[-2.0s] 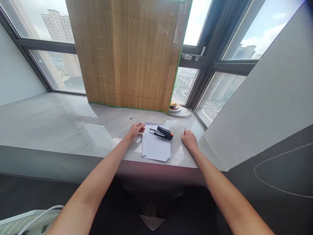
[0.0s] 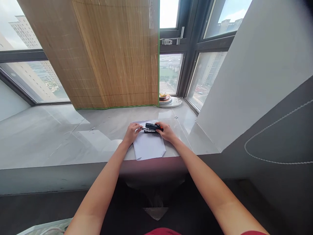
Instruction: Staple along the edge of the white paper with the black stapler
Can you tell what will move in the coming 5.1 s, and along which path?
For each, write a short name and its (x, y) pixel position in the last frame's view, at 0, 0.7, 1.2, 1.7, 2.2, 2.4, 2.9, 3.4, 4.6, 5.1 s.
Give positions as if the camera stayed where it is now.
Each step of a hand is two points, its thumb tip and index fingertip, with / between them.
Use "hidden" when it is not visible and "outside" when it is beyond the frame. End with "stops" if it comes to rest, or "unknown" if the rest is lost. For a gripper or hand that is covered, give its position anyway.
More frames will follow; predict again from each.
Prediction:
black stapler: (153, 128) (153, 128) (153, 128) (154, 128) (154, 128) (156, 127) (152, 132) (156, 127) (176, 133) (177, 133)
left hand: (143, 129)/(144, 129) (138, 125)/(141, 126) (141, 128)/(142, 125) (142, 129)/(143, 128) (142, 129)/(143, 129) (142, 130)/(143, 131) (145, 133)/(144, 131) (146, 132)/(145, 129) (163, 147)/(170, 139) (162, 147)/(171, 138)
right hand: (157, 130)/(154, 125) (157, 130)/(154, 125) (157, 130)/(154, 125) (157, 130)/(155, 125) (158, 130)/(155, 125) (161, 128)/(157, 124) (156, 132)/(153, 128) (160, 128)/(158, 124) (179, 134)/(171, 126) (181, 134)/(171, 128)

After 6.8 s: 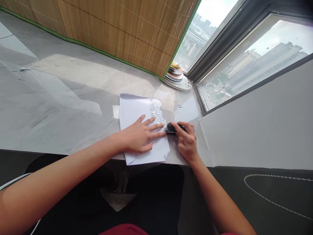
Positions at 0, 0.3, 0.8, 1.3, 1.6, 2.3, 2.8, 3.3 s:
black stapler: (175, 129) (178, 127) (192, 129) (223, 141) (147, 114) (269, 173) hidden hidden
white paper sheets: (144, 129) (144, 129) (144, 129) (144, 134) (144, 137) (215, 172) hidden hidden
left hand: (152, 144)/(167, 135) (152, 143)/(167, 135) (151, 143)/(166, 135) (150, 120)/(155, 118) (127, 100)/(131, 106) (129, 103)/(130, 109) outside/(6, 69) outside/(6, 71)
right hand: (180, 134)/(169, 123) (183, 130)/(177, 118) (184, 128)/(185, 115) (178, 121)/(182, 121) (145, 115)/(148, 113) (182, 125)/(185, 124) (197, 118)/(193, 116) (164, 107)/(163, 103)

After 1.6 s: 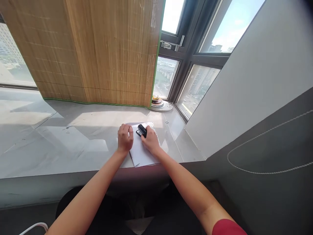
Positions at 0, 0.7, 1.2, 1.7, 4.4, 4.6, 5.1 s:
black stapler: (142, 131) (181, 135) (82, 143) (82, 143) (82, 143) (82, 143) (101, 131)
white paper sheets: (144, 146) (178, 148) (82, 156) (82, 156) (82, 156) (82, 156) (100, 144)
left hand: (130, 127)/(133, 131) (131, 129)/(133, 133) (58, 136)/(60, 130) (59, 137)/(61, 131) stops
right hand: (143, 135)/(145, 132) (172, 135)/(173, 134) (180, 127)/(178, 127) (156, 126)/(155, 124) (175, 204)/(156, 198) (127, 132)/(122, 131) (101, 134)/(103, 131)

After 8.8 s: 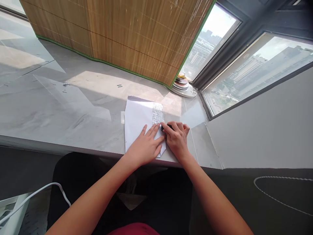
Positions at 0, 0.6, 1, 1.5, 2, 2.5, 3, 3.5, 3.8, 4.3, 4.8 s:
black stapler: (170, 129) (178, 125) (152, 121) (152, 124) (149, 125) (147, 122) (135, 122) (146, 122) (150, 126) stops
left hand: (162, 145)/(167, 135) (160, 145)/(163, 131) (141, 120)/(144, 114) (135, 113)/(139, 110) (111, 103)/(122, 101) (107, 106)/(118, 99) (105, 106)/(116, 98) (106, 99)/(124, 95) (103, 97)/(122, 94) (99, 98)/(105, 100) (101, 100)/(102, 103)
right hand: (168, 128)/(161, 123) (180, 126)/(182, 120) (155, 124)/(154, 116) (166, 121)/(160, 117) (165, 123)/(160, 118) (149, 127)/(147, 122) (145, 129)/(137, 124) (141, 123)/(142, 116) (114, 119)/(106, 118) (183, 101)/(183, 103) (175, 105)/(175, 104)

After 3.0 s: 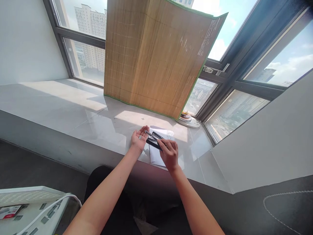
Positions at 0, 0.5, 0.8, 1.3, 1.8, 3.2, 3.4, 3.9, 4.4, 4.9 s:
black stapler: (156, 140) (162, 141) (165, 144) (165, 144) (165, 144) (165, 144) (165, 144) (164, 144) (165, 143) (165, 142)
small strip of staples: (140, 137) (143, 136) (142, 136) hidden hidden (185, 132) stops
left hand: (137, 130)/(144, 126) (140, 126)/(149, 124) (139, 125)/(149, 123) (138, 125)/(141, 126) (139, 126)/(140, 128) (150, 128)/(150, 128) (154, 130)/(155, 131) (156, 135)/(157, 133) (158, 138)/(157, 138) (157, 138)/(158, 138)
right hand: (162, 145)/(157, 141) (159, 140)/(160, 136) (143, 138)/(140, 136) (187, 128)/(187, 130) (183, 132)/(182, 131) (186, 138)/(183, 138) (185, 139)/(182, 139) (169, 152)/(168, 142) (168, 150)/(166, 142) (166, 147)/(165, 140)

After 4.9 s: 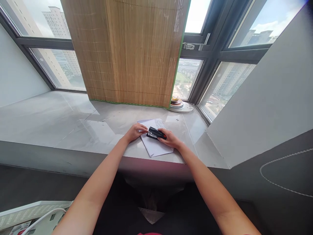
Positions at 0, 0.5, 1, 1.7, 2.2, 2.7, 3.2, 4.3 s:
black stapler: (156, 134) (162, 130) (157, 134) (179, 130) (176, 132) (175, 131) (172, 131) (171, 132)
left hand: (147, 132)/(148, 132) (147, 133)/(148, 133) (151, 134)/(149, 130) (157, 137)/(159, 131) (170, 138)/(170, 128) stops
right hand: (158, 139)/(156, 132) (165, 131)/(163, 126) (160, 135)/(157, 129) (180, 128)/(177, 125) (179, 132)/(174, 128) (173, 132)/(168, 126) (170, 130)/(164, 125) (169, 132)/(163, 128)

